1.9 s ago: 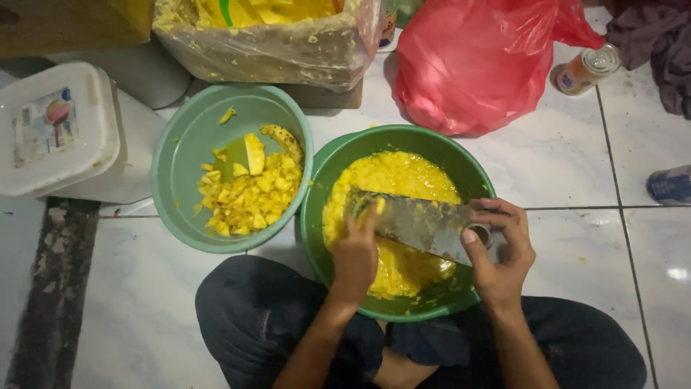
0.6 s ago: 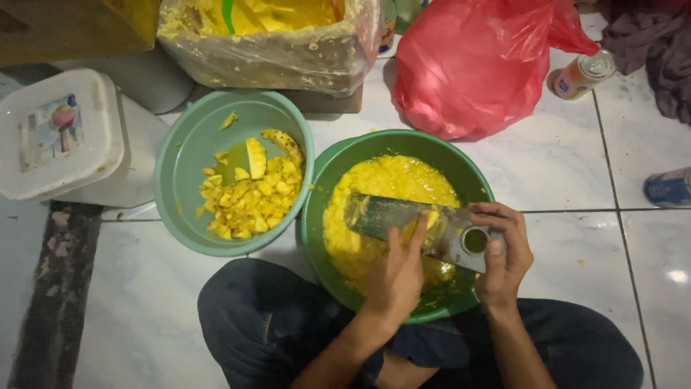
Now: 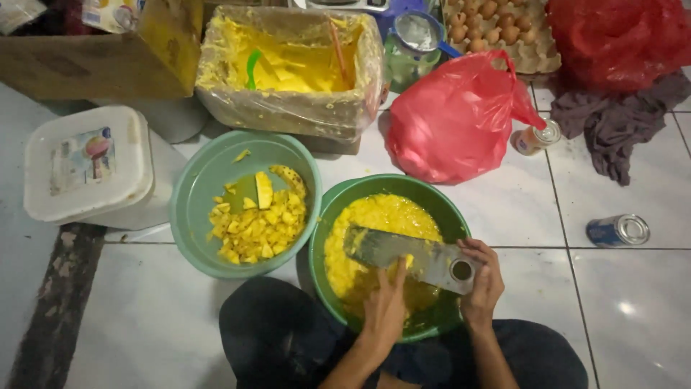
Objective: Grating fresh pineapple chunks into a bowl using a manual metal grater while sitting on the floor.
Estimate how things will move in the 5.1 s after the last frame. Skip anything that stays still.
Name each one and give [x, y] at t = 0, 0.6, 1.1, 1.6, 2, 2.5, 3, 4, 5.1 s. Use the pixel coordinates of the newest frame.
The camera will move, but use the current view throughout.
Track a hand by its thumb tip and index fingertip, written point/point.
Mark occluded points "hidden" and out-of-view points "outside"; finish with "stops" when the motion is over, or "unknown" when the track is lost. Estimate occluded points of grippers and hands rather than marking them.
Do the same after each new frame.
yellow pineapple chunk: [406, 263] [396, 257] [393, 261] [396, 265] [425, 277] [426, 276] [424, 266] [399, 263] [390, 259]
left hand: [395, 304]/[400, 257] [388, 289]/[394, 255] [384, 293]/[389, 258] [390, 295]/[390, 261] [413, 307]/[423, 267] [419, 303]/[428, 268] [419, 297]/[433, 258] [388, 288]/[396, 254] [390, 267]/[383, 256]
right hand: [484, 265]/[463, 254] [489, 275]/[462, 261] [485, 274]/[455, 262] [481, 271]/[459, 262] [481, 273]/[457, 263] [482, 276]/[459, 264] [487, 278]/[455, 260] [482, 260]/[452, 244] [478, 258]/[449, 243]

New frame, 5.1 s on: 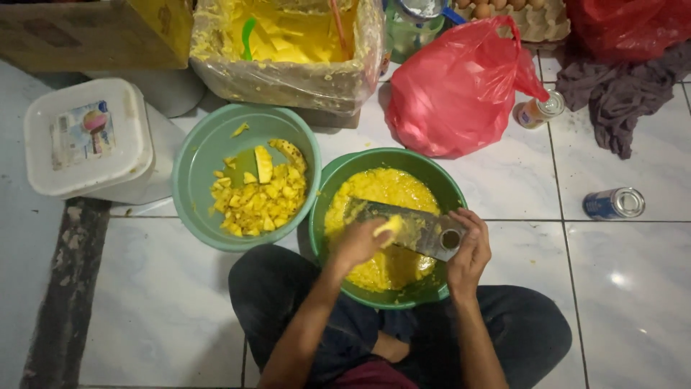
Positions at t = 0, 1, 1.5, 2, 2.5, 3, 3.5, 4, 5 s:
yellow pineapple chunk: [391, 226] [380, 216] [395, 230] [404, 227] [412, 233] [398, 223] [367, 218] [363, 216] [380, 221]
left hand: [390, 234]/[384, 222] [373, 219]/[374, 232] [392, 235]/[389, 235] [396, 240]/[396, 245] [399, 244]/[401, 239] [387, 242]/[387, 248] [361, 230]/[362, 239] [355, 225]/[356, 236] [375, 234]/[372, 243]
right hand: [479, 228]/[451, 212] [473, 234]/[446, 218] [471, 239]/[445, 221] [474, 238]/[446, 223] [477, 244]/[451, 224] [476, 240]/[449, 219] [463, 244]/[438, 219] [459, 239]/[436, 218] [452, 270]/[462, 205]

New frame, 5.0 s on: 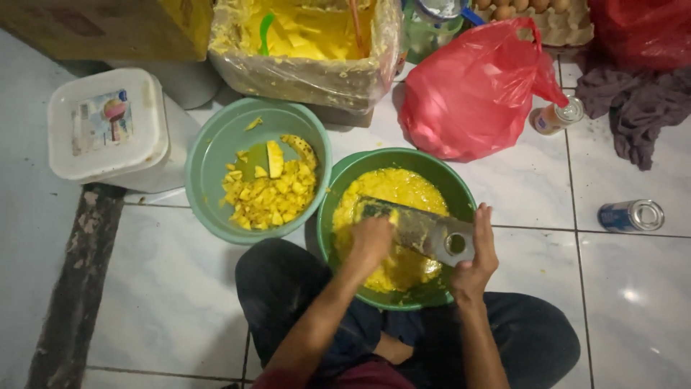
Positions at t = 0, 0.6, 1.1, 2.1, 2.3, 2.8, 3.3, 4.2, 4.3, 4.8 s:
yellow pineapple chunk: [392, 219] [418, 232] [383, 218] [413, 227] [376, 207] [379, 211] [400, 228] [404, 223] [385, 217] [375, 208]
left hand: [387, 232]/[383, 241] [405, 241]/[402, 255] [376, 230]/[370, 240] [408, 232]/[404, 240] [369, 213]/[366, 216] [371, 220]/[371, 227] [390, 243]/[391, 243] [389, 232]/[388, 236] [372, 227]/[371, 231] [366, 210]/[367, 220]
right hand: [465, 272]/[478, 206] [462, 272]/[472, 210] [466, 264]/[474, 210] [460, 263]/[470, 207] [469, 262]/[476, 207] [462, 269]/[471, 213] [464, 266]/[468, 216] [466, 264]/[468, 205] [468, 260]/[472, 205] [469, 257]/[472, 205]

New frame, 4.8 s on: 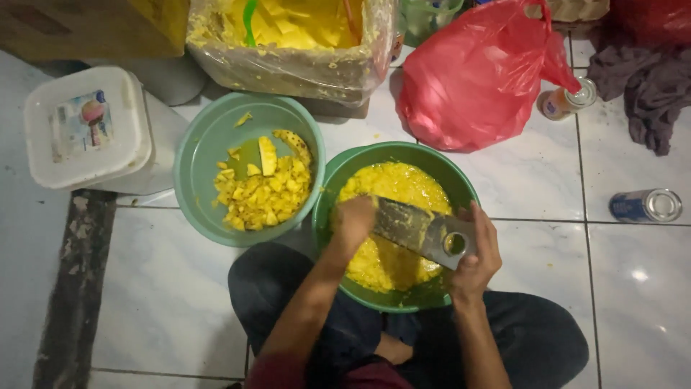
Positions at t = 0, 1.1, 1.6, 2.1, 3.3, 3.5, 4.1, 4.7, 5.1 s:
yellow pineapple chunk: [373, 203] [374, 215] [379, 215] [380, 220] [387, 211] [388, 215] [392, 218] [375, 215] [372, 216]
left hand: [363, 206]/[365, 216] [366, 215]/[366, 218] [378, 218]/[365, 214] [384, 220]/[372, 218] [389, 216]/[381, 212] [395, 219]/[387, 215] [391, 221]/[383, 212] [376, 216]/[371, 216] [381, 223]/[368, 210]
right hand: [471, 262]/[473, 202] [471, 257]/[471, 198] [474, 253]/[471, 196] [475, 248]/[468, 194] [475, 243]/[466, 195] [475, 245]/[466, 196] [479, 245]/[471, 198] [477, 245]/[466, 197] [477, 239]/[468, 197]

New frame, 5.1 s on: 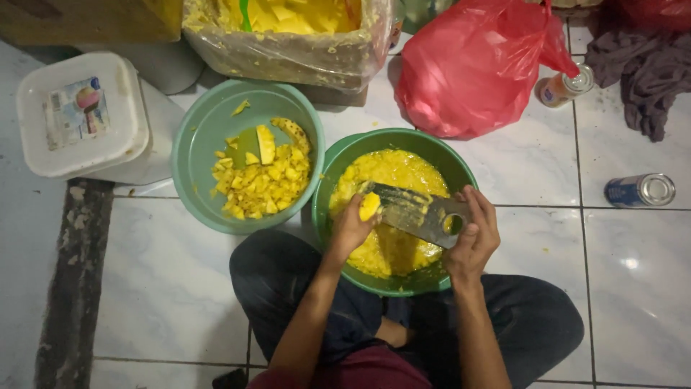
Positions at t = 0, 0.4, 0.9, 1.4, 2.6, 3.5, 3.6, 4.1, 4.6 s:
yellow pineapple chunk: [369, 206] [366, 196] [365, 195] [314, 183] [408, 212] [410, 213] [381, 204] [365, 200] [383, 200]
small pale pineapple scrap: hidden hidden [379, 208] [211, 135] stops
left hand: [378, 213]/[365, 201] [373, 202]/[362, 189] [375, 206]/[365, 189] [329, 189]/[299, 175] [408, 197]/[402, 200] [410, 197]/[404, 196] [378, 190]/[375, 193] [361, 180]/[353, 190] [369, 182]/[367, 184]

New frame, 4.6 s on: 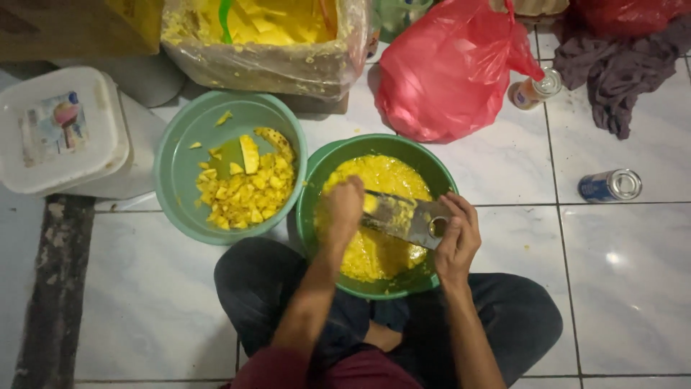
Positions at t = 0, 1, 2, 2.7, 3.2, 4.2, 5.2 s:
yellow pineapple chunk: [368, 203] [380, 210] [386, 206] [373, 206] [381, 196] [391, 249] [366, 200]
left hand: [354, 186]/[353, 188] [370, 188]/[368, 197] [373, 189]/[371, 193] [358, 185]/[358, 199] [375, 173]/[373, 180] [406, 235]/[398, 229] [360, 175]/[355, 186]

